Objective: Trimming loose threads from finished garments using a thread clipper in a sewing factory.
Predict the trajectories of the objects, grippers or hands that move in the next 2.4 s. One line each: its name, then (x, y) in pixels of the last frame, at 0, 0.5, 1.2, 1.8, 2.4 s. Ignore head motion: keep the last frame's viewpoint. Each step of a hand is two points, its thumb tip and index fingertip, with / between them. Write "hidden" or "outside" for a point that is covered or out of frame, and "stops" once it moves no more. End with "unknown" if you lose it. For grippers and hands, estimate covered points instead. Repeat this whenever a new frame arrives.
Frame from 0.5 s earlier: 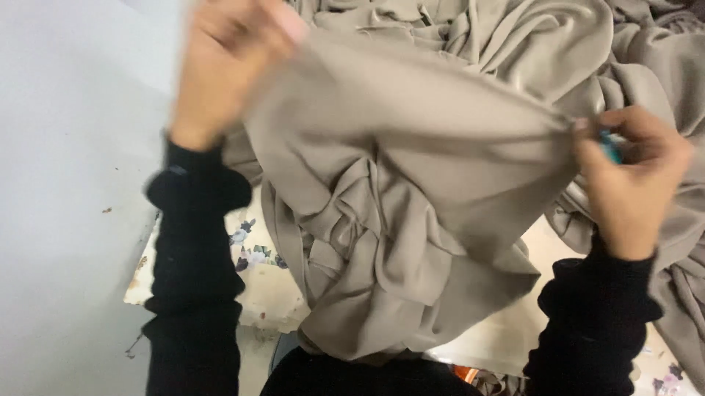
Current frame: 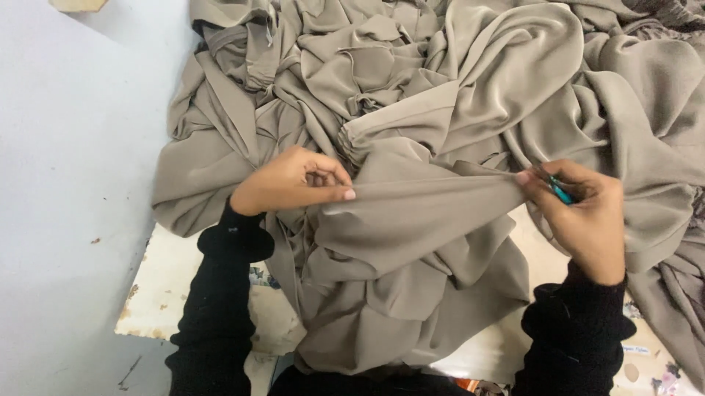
taupe fabric garment: (402, 253) (423, 267) (499, 282) (404, 227) (403, 275)
teal thread clipper: (559, 190) (614, 206) (626, 179) (636, 159) (420, 211)
left hand: (358, 197)/(354, 201) (396, 204)/(393, 203) (436, 211)/(435, 192) (309, 109)/(272, 81) (402, 173)/(397, 161)
right hand: (517, 182)/(522, 177) (542, 197)/(554, 191) (635, 150)/(639, 143) (609, 141)/(607, 147) (395, 219)/(392, 186)

